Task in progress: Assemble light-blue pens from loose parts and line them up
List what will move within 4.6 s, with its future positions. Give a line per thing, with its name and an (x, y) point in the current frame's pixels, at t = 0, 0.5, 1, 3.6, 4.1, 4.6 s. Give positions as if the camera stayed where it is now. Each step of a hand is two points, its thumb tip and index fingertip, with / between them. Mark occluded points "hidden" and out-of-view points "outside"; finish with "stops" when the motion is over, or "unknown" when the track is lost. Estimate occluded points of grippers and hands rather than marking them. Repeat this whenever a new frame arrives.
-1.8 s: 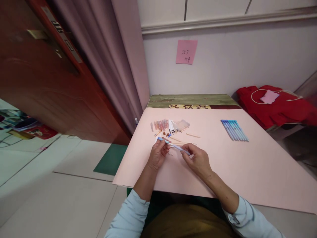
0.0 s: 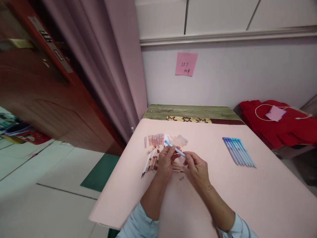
light-blue pen: (176, 149) (179, 152) (178, 151) (189, 140) (190, 139) (188, 143)
right hand: (185, 157)/(185, 158) (184, 159)/(182, 160) (184, 160)/(181, 159) (191, 148)/(189, 148) (191, 146)/(189, 147) (192, 150)/(189, 149)

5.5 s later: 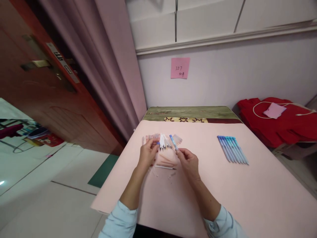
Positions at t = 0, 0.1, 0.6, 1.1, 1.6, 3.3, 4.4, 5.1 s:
light-blue pen: (174, 144) (173, 147) (170, 147) (171, 148) (169, 151) (219, 141) (222, 147) (222, 147)
small blue pen end cap: (158, 143) (158, 137) (160, 136) (163, 138) (161, 139) hidden hidden hidden
left hand: (160, 145)/(159, 142) (159, 138)/(157, 137) (162, 137)/(159, 135) (165, 139)/(161, 136) (165, 139)/(160, 138) (130, 159)/(127, 156) unknown
right hand: (178, 151)/(177, 152) (176, 153)/(175, 154) (175, 155)/(174, 157) (176, 155)/(174, 157) (170, 159)/(172, 157) (222, 148)/(224, 147) (240, 162)/(240, 165) (232, 153)/(234, 151)

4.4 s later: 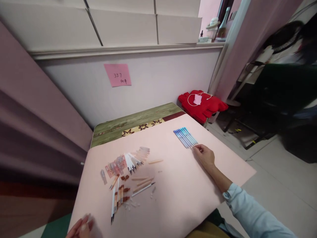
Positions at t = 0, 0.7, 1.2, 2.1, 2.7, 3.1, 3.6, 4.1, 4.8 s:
right hand: (195, 148)/(195, 149) (189, 144)/(189, 141) (172, 138)/(173, 131) (162, 163)/(161, 159) (164, 165)/(163, 163) (164, 164)/(162, 161) (164, 165)/(162, 165) (165, 163)/(163, 162) (165, 162)/(164, 162)

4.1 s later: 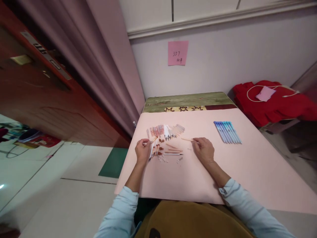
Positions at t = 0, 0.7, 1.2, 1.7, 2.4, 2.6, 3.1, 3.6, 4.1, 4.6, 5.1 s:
white ink refill: (173, 154) (174, 153) (174, 154) (171, 147) (171, 140) (172, 140) (173, 140) (180, 139) (177, 133) hidden hidden
left hand: (149, 141)/(149, 141) (171, 155)/(172, 156) (172, 153)/(173, 155) (167, 149)/(171, 149) (165, 142)/(169, 143) (167, 141)/(170, 143) (169, 140)/(173, 142) (180, 145)/(180, 142) (176, 136)/(179, 129) (146, 148)/(146, 149) (146, 153)/(147, 153)

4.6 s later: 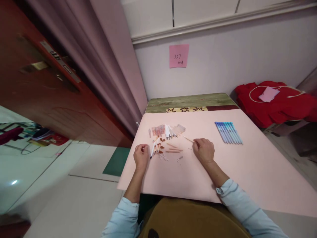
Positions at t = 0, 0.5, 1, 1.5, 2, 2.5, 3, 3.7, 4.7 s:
left hand: (146, 146)/(147, 147) (147, 151)/(148, 151) (145, 152)/(146, 151) (145, 152)/(147, 152) (146, 152)/(147, 150) (148, 152)/(148, 149) (153, 150)/(154, 149) (149, 150)/(149, 150) (154, 153)/(153, 151)
right hand: (196, 142)/(195, 141) (195, 143)/(194, 141) (156, 156)/(161, 144) (156, 153)/(160, 146) (161, 150)/(166, 143) (161, 152)/(164, 143) (168, 153)/(168, 144) (174, 155)/(172, 155) (166, 154)/(167, 154)

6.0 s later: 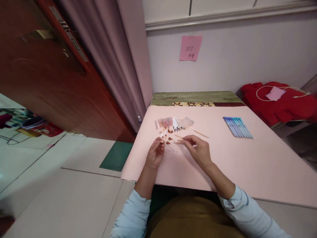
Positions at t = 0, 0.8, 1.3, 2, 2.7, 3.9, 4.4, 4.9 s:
peach pen grip section with brown tip: (161, 141) (162, 140) (162, 140) (163, 142) (169, 145) (172, 147) (168, 143) (172, 145)
left hand: (161, 141)/(161, 139) (160, 139)/(161, 138) (161, 140)/(162, 139) (161, 143)/(161, 139) (169, 144)/(169, 140) (175, 150)/(174, 146) (170, 145)/(168, 141) (172, 146)/(172, 144)
right hand: (183, 141)/(183, 141) (179, 142)/(179, 142) (174, 142)/(174, 141) (173, 142)/(174, 142) (177, 142)/(175, 147) (176, 149)/(176, 148) (184, 148)/(182, 148) (183, 146)/(185, 133)

